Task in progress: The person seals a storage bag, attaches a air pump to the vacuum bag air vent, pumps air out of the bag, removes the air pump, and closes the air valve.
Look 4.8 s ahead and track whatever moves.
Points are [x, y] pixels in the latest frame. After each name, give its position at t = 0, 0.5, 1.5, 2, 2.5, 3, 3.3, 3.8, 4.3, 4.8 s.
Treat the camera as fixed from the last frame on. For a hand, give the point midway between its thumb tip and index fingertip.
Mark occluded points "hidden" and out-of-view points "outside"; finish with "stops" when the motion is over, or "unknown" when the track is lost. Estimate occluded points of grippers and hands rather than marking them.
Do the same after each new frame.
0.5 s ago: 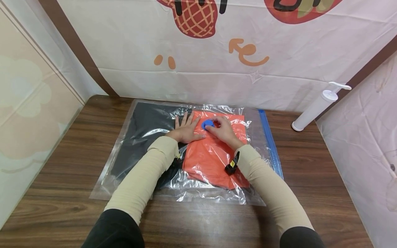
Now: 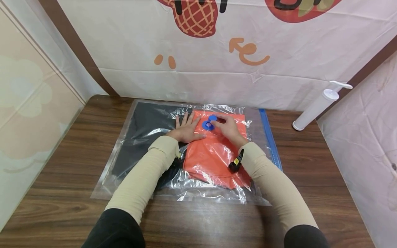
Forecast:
blue round valve cap: [213, 119] [217, 114] [275, 129] [295, 143] [295, 147] stops
white hand air pump: [317, 107] [317, 107] [317, 107] [317, 107] [317, 107] [317, 107] [317, 107] [317, 107] [315, 108] [308, 105]
right hand: [203, 118] [208, 115] [265, 129] [285, 143] [285, 147] [286, 146] [299, 133] [315, 106] [301, 101] [293, 98]

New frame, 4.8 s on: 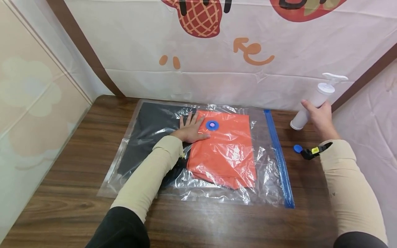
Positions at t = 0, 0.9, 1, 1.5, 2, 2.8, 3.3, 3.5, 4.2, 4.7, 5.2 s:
white hand air pump: [313, 105] [266, 94] [258, 94] [227, 102] [219, 105] stops
right hand: [298, 98] [252, 89] [244, 89] [214, 95] [207, 98] [206, 100] [205, 101] [205, 101] [205, 100] [213, 93] [211, 93]

